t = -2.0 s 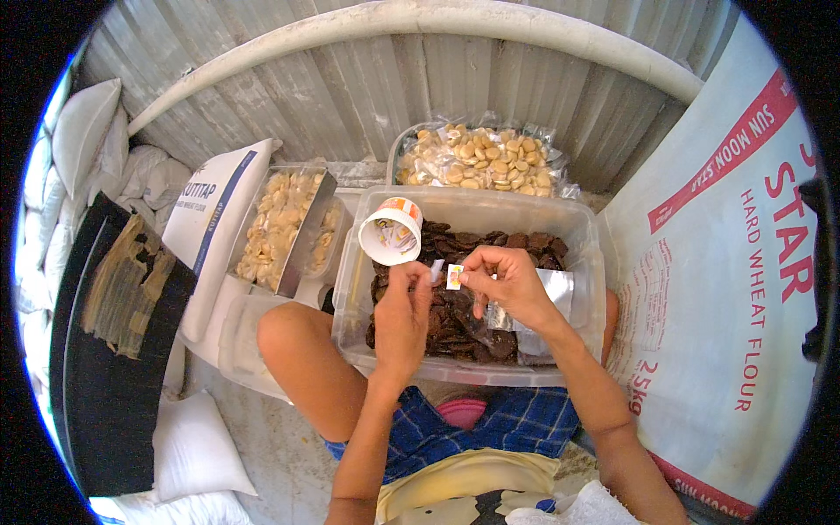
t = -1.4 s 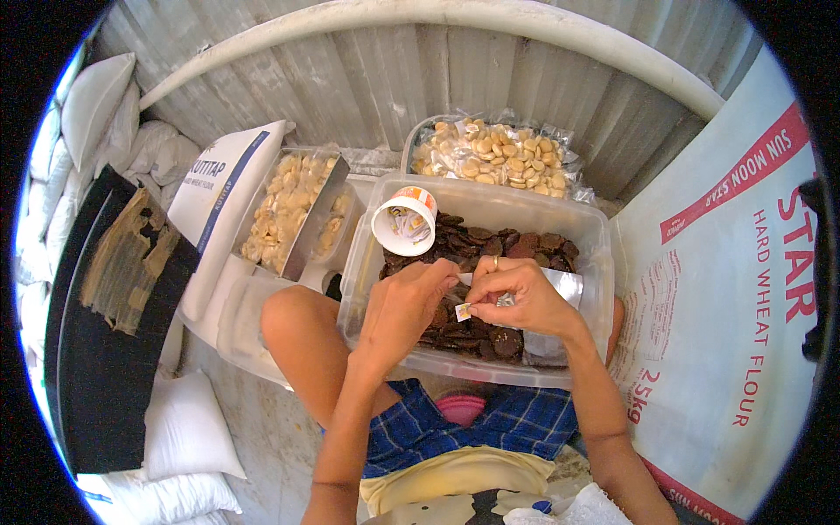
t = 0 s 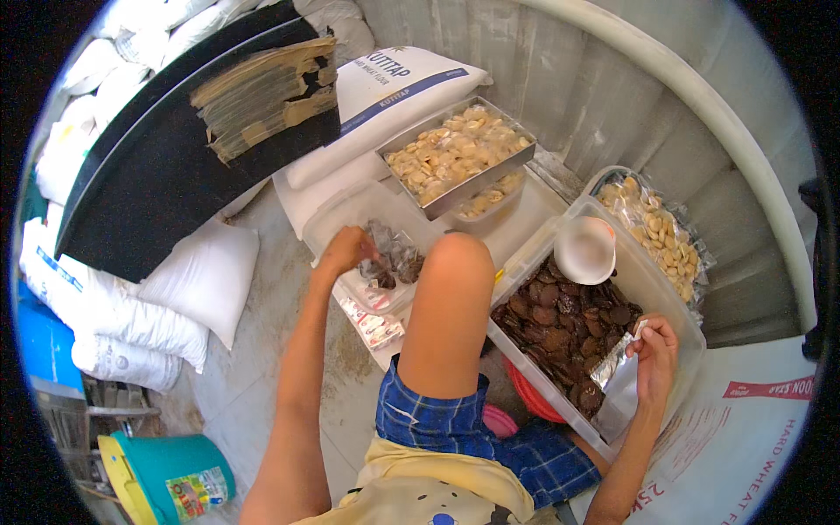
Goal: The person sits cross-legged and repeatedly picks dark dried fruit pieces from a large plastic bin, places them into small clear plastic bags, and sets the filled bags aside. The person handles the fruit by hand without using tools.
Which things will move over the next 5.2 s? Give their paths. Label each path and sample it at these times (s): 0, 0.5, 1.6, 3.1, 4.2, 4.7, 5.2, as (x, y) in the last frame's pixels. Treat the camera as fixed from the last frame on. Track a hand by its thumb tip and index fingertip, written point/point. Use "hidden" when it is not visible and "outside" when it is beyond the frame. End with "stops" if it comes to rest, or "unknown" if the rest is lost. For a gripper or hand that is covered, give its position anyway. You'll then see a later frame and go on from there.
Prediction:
small clear plastic bag: hidden hidden (618, 352) (642, 333) (626, 284) (601, 319) (614, 321)
small printed paper label: (639, 329) (583, 327) hidden hidden hidden hidden hidden
handful of dark dried fruit: hidden hidden hidden hidden hidden (562, 353) (667, 306)
left hand: (372, 255)/(374, 252) (381, 256)/(380, 247) (651, 315)/(649, 310) (671, 291)/(656, 290) (613, 252)/(612, 251) (599, 287)/(601, 290) (607, 293)/(619, 287)
right hand: (644, 329)/(644, 330) (591, 327)/(591, 326) (629, 350)/(632, 344) (679, 330)/(672, 332) (552, 382)/(550, 349) (558, 376)/(558, 349) (661, 318)/(682, 297)

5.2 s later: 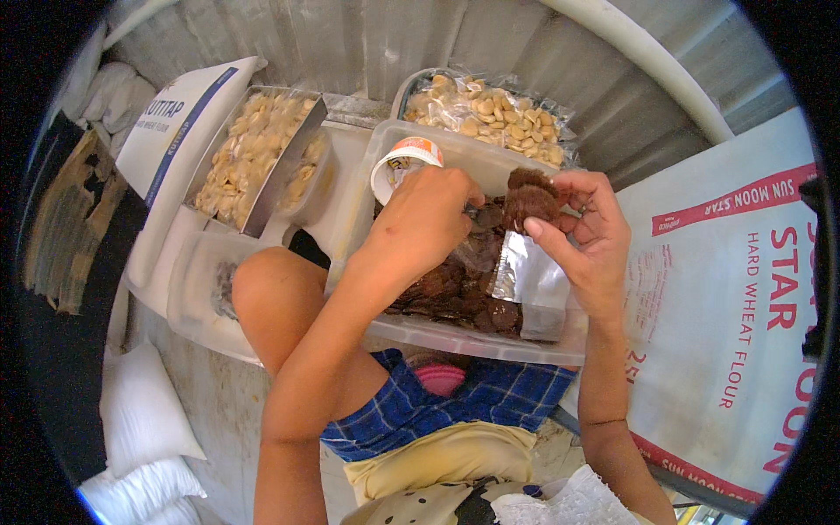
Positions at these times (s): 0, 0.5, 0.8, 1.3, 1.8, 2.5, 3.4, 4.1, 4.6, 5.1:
small clear plastic bag: (483, 240) (482, 245) (482, 232) (463, 206) (446, 205) (449, 208) (453, 213) (472, 229) (482, 247) (485, 243)
handful of dark dried fruit: (532, 201) (488, 234) (482, 235) (457, 210) (445, 212) (446, 211) (452, 214) hidden hidden hidden
handful of dark dried fruit: hidden hidden hidden hidden hidden (404, 269) (419, 274) (520, 238) (516, 229) (506, 220)
left hand: (457, 216)/(470, 201) (465, 225)/(483, 204) (446, 221)/(456, 218) (423, 188)/(445, 173) (409, 177)/(430, 160) (416, 177)/(437, 164) (427, 185)/(444, 178) (445, 218)/(464, 193) (464, 239)/(483, 214) (466, 232)/(486, 204)
right hand: (531, 218)/(547, 181) (496, 253)/(502, 233) (489, 249)/(499, 243) (481, 266)/(499, 251) (408, 282)/(400, 239) (399, 284)/(388, 255) (410, 297)/(402, 279) (505, 258)/(506, 215) (502, 242)/(508, 207) (505, 242)/(516, 217)

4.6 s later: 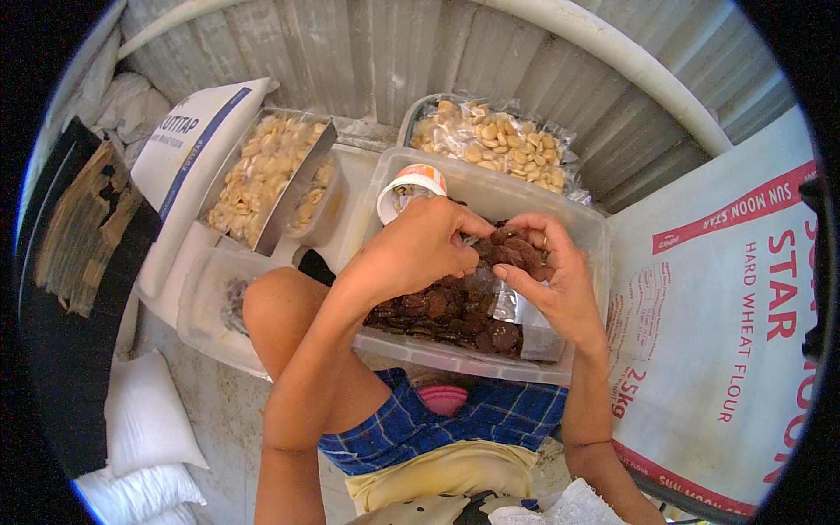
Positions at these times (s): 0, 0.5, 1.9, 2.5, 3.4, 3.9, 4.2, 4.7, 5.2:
small clear plastic bag: (480, 269) (483, 266) (482, 250) (490, 249) (490, 253) (480, 254) (478, 266) (492, 266) (353, 320)
small printed paper label: hidden hidden hidden hidden hidden (445, 223) (483, 250) (444, 275) (369, 324)
left hand: (463, 262)/(482, 238) (466, 255)/(485, 228) (455, 226)/(471, 220) (404, 216)/(402, 208) (402, 216)/(397, 214) (439, 226)/(435, 225) (472, 247)/(473, 240) (482, 265)/(469, 252) (347, 292)/(347, 276)
right hand: (498, 265)/(505, 231) (502, 264)/(513, 241) (495, 283)/(512, 282) (485, 282)/(501, 281) (484, 282)/(501, 281) (482, 289)/(499, 285) (478, 296)/(494, 291) (522, 265)/(529, 248) (502, 285)/(511, 247)

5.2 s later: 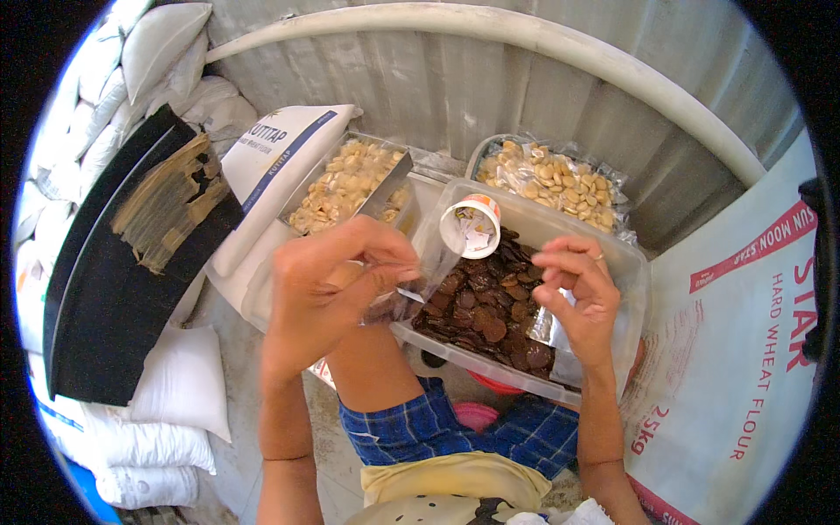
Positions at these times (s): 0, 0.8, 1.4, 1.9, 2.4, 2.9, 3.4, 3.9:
small clear plastic bag: (400, 291) (489, 283) (478, 297) (476, 287) (406, 241) (325, 314) (330, 322) hidden
small printed paper label: (411, 294) (482, 282) (490, 285) hidden hidden hidden hidden hidden
left hand: (399, 268)/(401, 255) (457, 262)/(456, 251) (476, 282)/(481, 269) (468, 222)/(457, 213) (372, 214)/(374, 203) (306, 292)/(307, 295) (320, 331)/(314, 330) (438, 166)/(445, 156)
right hand: (530, 294)/(538, 260) (482, 307)/(491, 269) (477, 318)/(483, 279) (482, 317)/(485, 288) (504, 299)/(502, 265) (511, 293)/(509, 277) (519, 275)/(523, 275) (552, 308)/(569, 313)

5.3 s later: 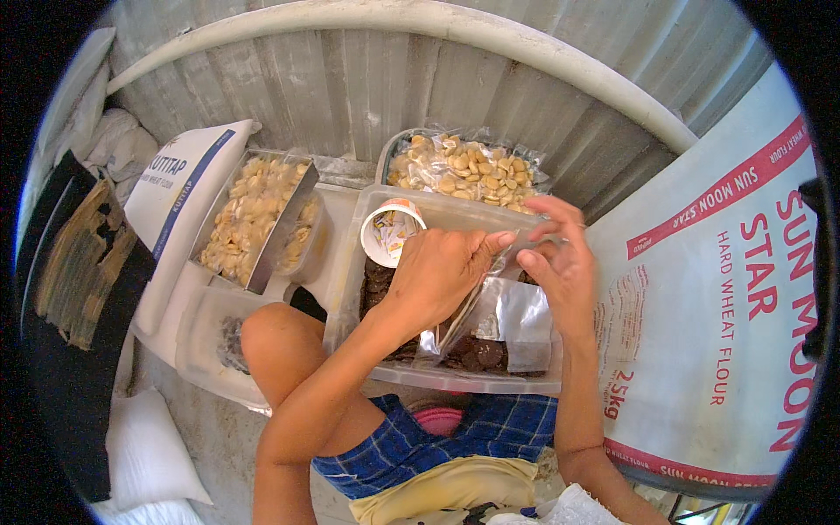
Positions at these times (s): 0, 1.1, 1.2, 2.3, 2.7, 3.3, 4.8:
white and orange paper cup: (392, 231) (392, 231) (392, 231) (554, 264) (543, 248) (556, 263) (556, 263)
small clear plastic bag: (479, 291) (464, 269) (454, 270) (394, 234) (350, 205) (377, 208) (390, 219)
handful of dark dried fruit: hidden hidden hidden hidden hidden (416, 247) (413, 272)
left hand: (506, 237)/(473, 266) (454, 206)/(428, 227) (444, 202)/(420, 222) (358, 196)/(374, 183) (328, 176)/(345, 162) (342, 195)/(357, 178) (352, 205)/(365, 190)
right hand: (512, 249)/(525, 220) (499, 241)/(496, 228) (494, 236)/(492, 220) (579, 261)/(579, 250) (518, 234)/(523, 214) (403, 256)/(403, 243) (401, 281)/(408, 265)

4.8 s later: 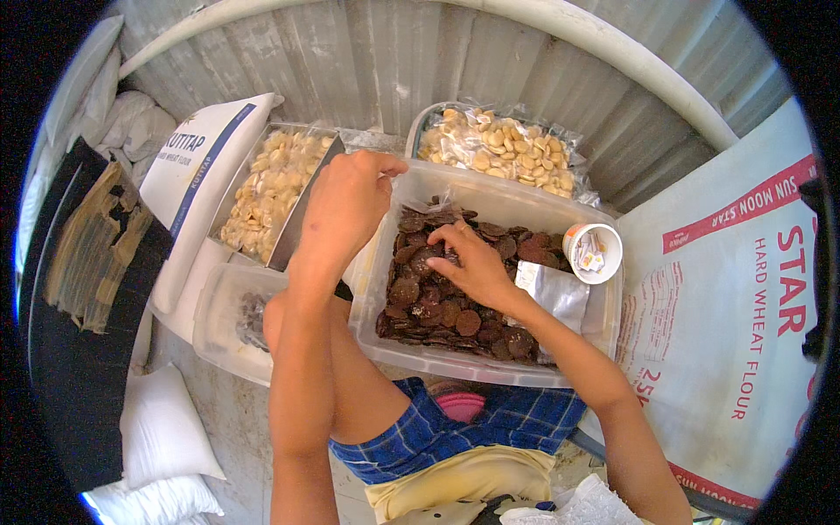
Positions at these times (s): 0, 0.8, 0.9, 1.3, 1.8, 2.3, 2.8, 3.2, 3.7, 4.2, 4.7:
small clear plastic bag: (423, 197) (427, 199) (426, 199) (426, 214) (477, 259) (483, 264) (482, 253) (491, 255) (494, 256) (495, 257) (492, 275)
small printed paper label: hidden hidden hidden hidden hidden hidden hidden hidden hidden (588, 252) (499, 265)
handful of dark dried fruit: (444, 252) (420, 253) (417, 262) (415, 294) (515, 268) (510, 247) (485, 250) (489, 259) (491, 259) (492, 260) (491, 281)
left hand: (381, 181)/(396, 165) (381, 184)/(396, 165) (380, 185)/(395, 166) (393, 188)/(407, 179) (459, 242)/(484, 227) (466, 254)/(497, 223) (471, 250)/(500, 218) (458, 247)/(485, 219) (464, 251)/(488, 223) (465, 255)/(491, 227) (470, 257)/(497, 236)
right hand: (430, 261)/(439, 244) (411, 267)/(413, 243) (407, 281)/(406, 256) (409, 303)/(398, 277) (533, 233)/(502, 238) (552, 236)/(506, 232) (533, 265)/(514, 241) (602, 253)/(603, 250) (591, 255)/(592, 248) (595, 249)/(599, 246) (519, 274)/(522, 262)

